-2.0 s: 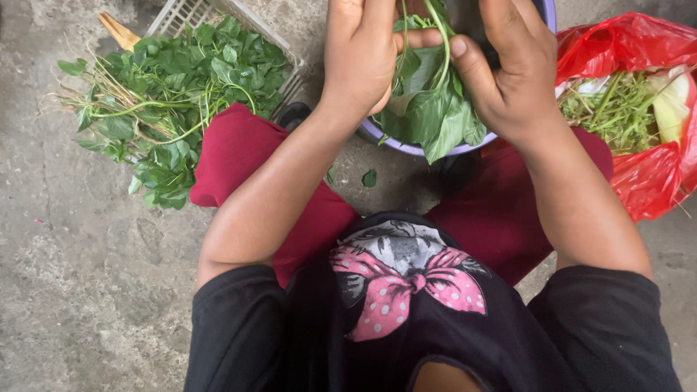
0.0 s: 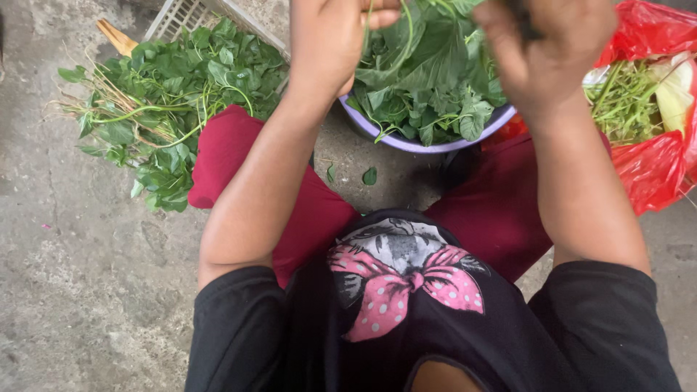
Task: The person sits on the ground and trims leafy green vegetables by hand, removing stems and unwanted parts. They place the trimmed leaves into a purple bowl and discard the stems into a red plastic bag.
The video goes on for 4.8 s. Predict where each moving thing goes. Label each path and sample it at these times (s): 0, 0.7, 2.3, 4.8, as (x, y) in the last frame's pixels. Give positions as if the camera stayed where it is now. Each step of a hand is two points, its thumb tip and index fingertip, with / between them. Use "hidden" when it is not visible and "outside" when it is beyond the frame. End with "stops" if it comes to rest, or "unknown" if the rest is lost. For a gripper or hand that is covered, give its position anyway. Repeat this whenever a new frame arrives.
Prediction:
knife with wooden handle: (521, 17) (462, 44) (467, 69) hidden
leafy green sprig: (408, 44) (414, 64) (421, 87) (443, 92)
left hand: outside outside/(403, 1) (388, 28)/(418, 42) (425, 39)/(427, 50)
right hand: (491, 21)/(514, 4) (443, 56)/(451, 10) (455, 76)/(456, 59) unknown

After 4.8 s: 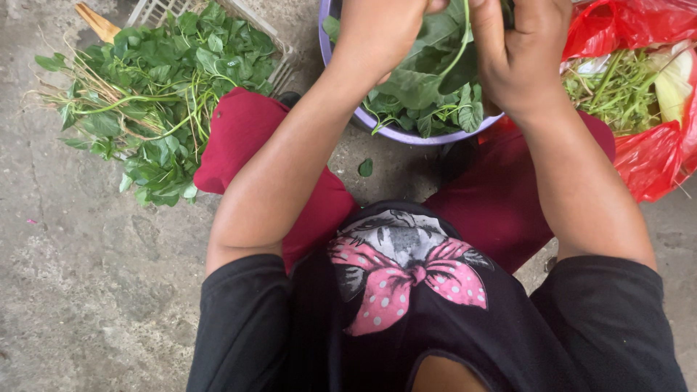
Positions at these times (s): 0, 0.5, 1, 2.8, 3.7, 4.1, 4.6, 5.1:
knife with wooden handle: hidden hidden (489, 65) (512, 58) (492, 66) (507, 66) (541, 58) (512, 82)
leafy green sprig: (452, 54) hidden hidden outside (453, 19) (470, 26) (495, 17) (470, 32)

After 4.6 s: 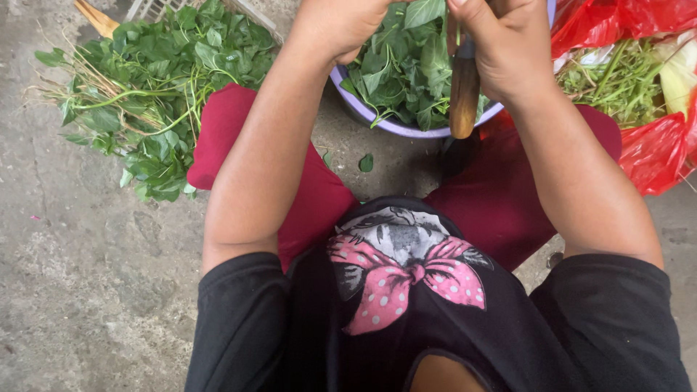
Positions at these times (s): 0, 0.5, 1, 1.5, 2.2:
knife with wooden handle: (465, 52) (446, 74) (438, 99) (474, 54) outside
leafy green sprig: (430, 13) (411, 27) (400, 21) (432, 11) outside
left hand: outside/(407, 17) outside/(374, 20) outside/(372, 4) unknown
right hand: outside/(455, 3) (441, 14)/(438, 40) (419, 15)/(422, 21) unknown

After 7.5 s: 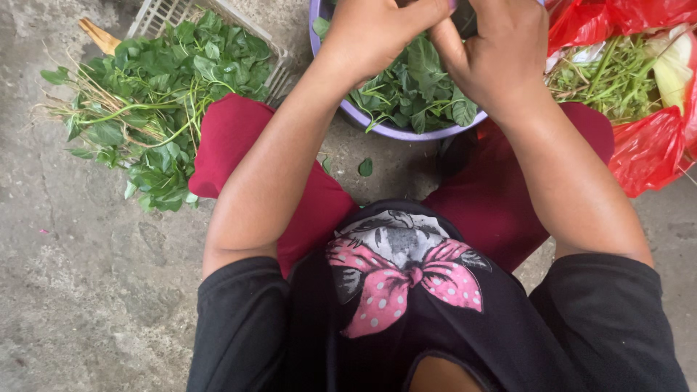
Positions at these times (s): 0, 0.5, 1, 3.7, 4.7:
knife with wooden handle: (466, 20) (503, 31) (588, 1) (422, 78) (398, 57)
long leafy green stalk: hidden hidden hidden (259, 4) (401, 7)
right hand: (440, 21)/outside outside outside (423, 35)/outside (406, 9)/outside

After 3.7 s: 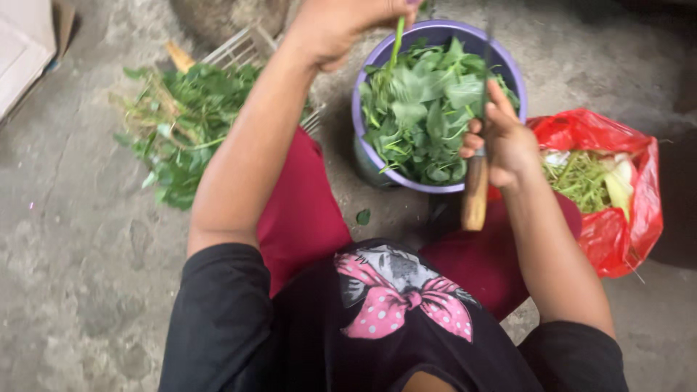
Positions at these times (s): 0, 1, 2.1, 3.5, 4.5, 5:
knife with wooden handle: (480, 136) (482, 107) (478, 118) (509, 83) (492, 105) (509, 103)
long leafy green stalk: (399, 38) (497, 70) (480, 76) (475, 61) (479, 84) (476, 70)
left hand: (410, 2)/(412, 8) (469, 76)/(468, 59) (461, 83)/(470, 66) (461, 70)/(465, 59) (467, 90)/(473, 90) (466, 70)/(466, 80)
right hand: (493, 102)/(491, 77) (505, 70)/(507, 30) (497, 77)/(487, 45) (503, 71)/(535, 40) (494, 80)/(511, 45) (540, 83)/(561, 53)

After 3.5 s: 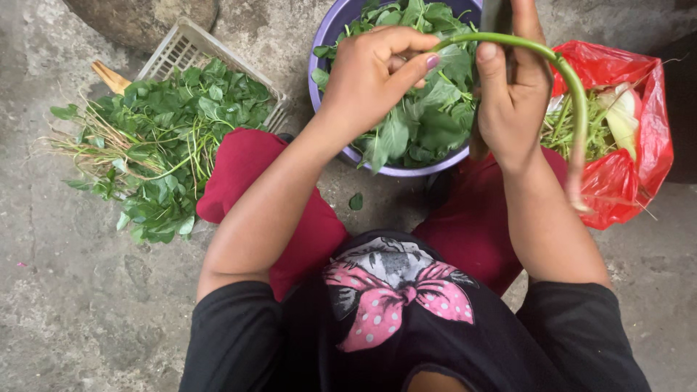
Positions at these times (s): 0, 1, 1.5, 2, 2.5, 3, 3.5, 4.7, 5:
knife with wooden handle: (490, 60) (475, 92) (494, 84) (445, 53) (392, 160) (631, 66) (665, 78) (498, 49) (501, 45)
long leafy green stalk: (446, 42) (456, 72) (449, 53) (399, 73) (399, 71) (399, 70) (399, 68) (466, 87) (458, 113)
cut green stem with root: hidden hidden hidden hidden (445, 211) (623, 176) (547, 137) hidden hidden
left hand: (432, 59)/(434, 44) (442, 83)/(450, 79) (437, 59)/(440, 67) (412, 40)/(412, 53) (368, 20)/(349, 41) unknown
right hand: (482, 48)/(514, 1) (472, 67)/(486, 14) (528, 58)/(548, 10) (424, 103)/(452, 77) (399, 174)/(392, 167) (625, 103)/(633, 72) (642, 108)/(661, 67) (491, 77)/(521, 33) (488, 83)/(513, 54)

